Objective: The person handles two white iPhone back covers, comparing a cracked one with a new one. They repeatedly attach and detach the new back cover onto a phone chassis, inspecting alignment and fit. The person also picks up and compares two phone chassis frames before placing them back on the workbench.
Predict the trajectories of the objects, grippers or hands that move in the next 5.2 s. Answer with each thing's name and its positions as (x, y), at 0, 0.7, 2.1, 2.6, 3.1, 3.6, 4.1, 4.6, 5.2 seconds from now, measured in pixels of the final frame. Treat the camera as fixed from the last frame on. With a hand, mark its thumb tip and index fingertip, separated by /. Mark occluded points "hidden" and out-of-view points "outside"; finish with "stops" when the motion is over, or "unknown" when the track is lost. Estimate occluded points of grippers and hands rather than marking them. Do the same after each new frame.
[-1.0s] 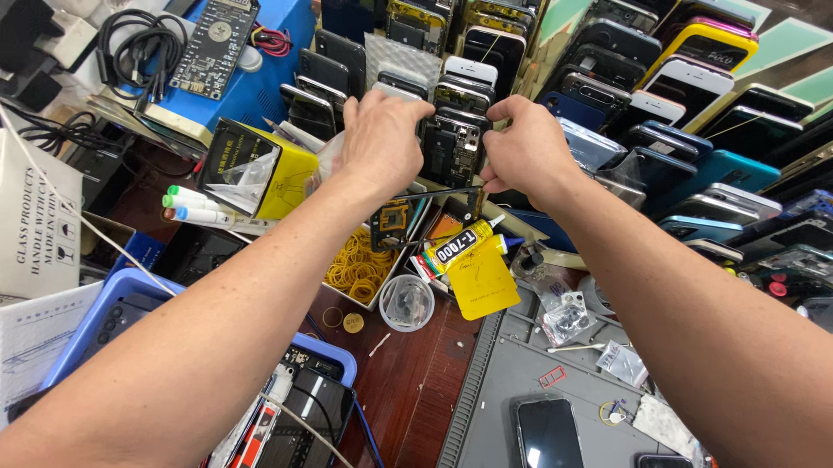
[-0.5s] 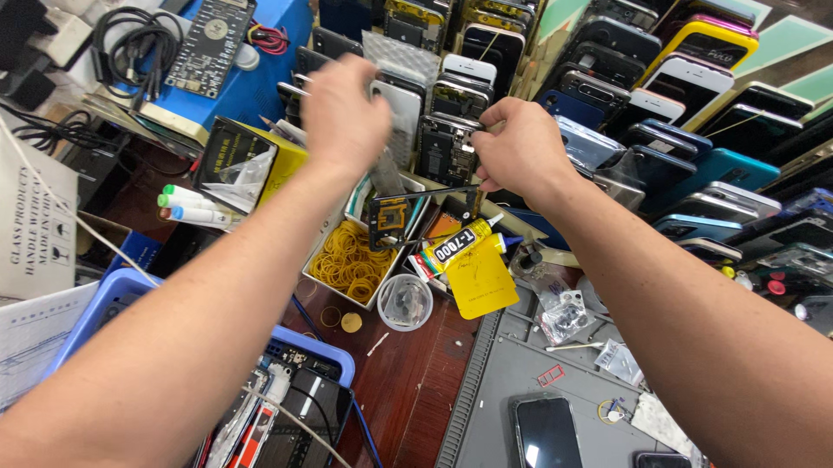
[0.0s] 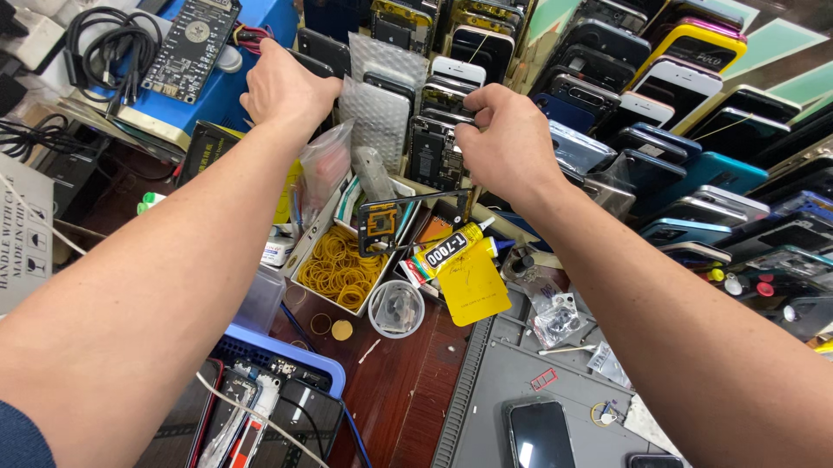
tiny metal phone part: hidden hidden hidden hidden (446, 254) (579, 365) outside outside outside
left hand: (336, 88)/(282, 59) (347, 77)/(283, 34) (408, 146)/(398, 121) (407, 147)/(398, 114) (460, 259)/(454, 252) (584, 363)/(570, 351) outside/(770, 462) outside outside
right hand: (464, 130)/(473, 104) (464, 138)/(472, 117) (456, 173)/(463, 123) (463, 182)/(470, 133) (463, 265)/(462, 265) (584, 372)/(569, 368) outside outside outside

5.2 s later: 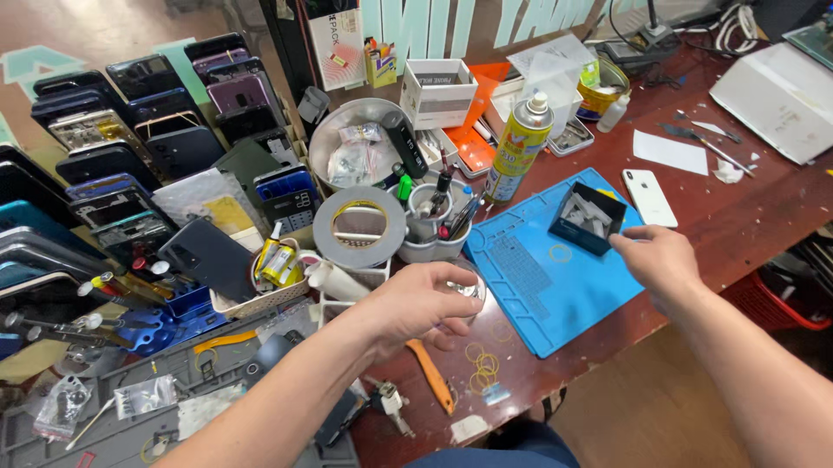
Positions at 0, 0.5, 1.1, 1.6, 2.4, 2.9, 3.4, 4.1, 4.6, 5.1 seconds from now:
white iPhone chassis with back cover: (649, 198) (646, 199) (664, 157) (759, 105) outside outside outside outside outside outside
left hand: (477, 308)/(472, 278) (628, 207)/(617, 210) (661, 157)/(631, 165) (752, 111)/(716, 112) outside/(813, 60) outside/(797, 70) outside/(817, 52) outside/(795, 63) outside/(791, 76) outside/(782, 82)
right hand: (613, 243)/(626, 237) (617, 215)/(647, 186) (653, 163)/(637, 155) (753, 127)/(725, 97) outside/(806, 52) outside/(807, 50) outside/(802, 53) outside/(774, 62) (829, 101)/(766, 67) (826, 105)/(766, 70)

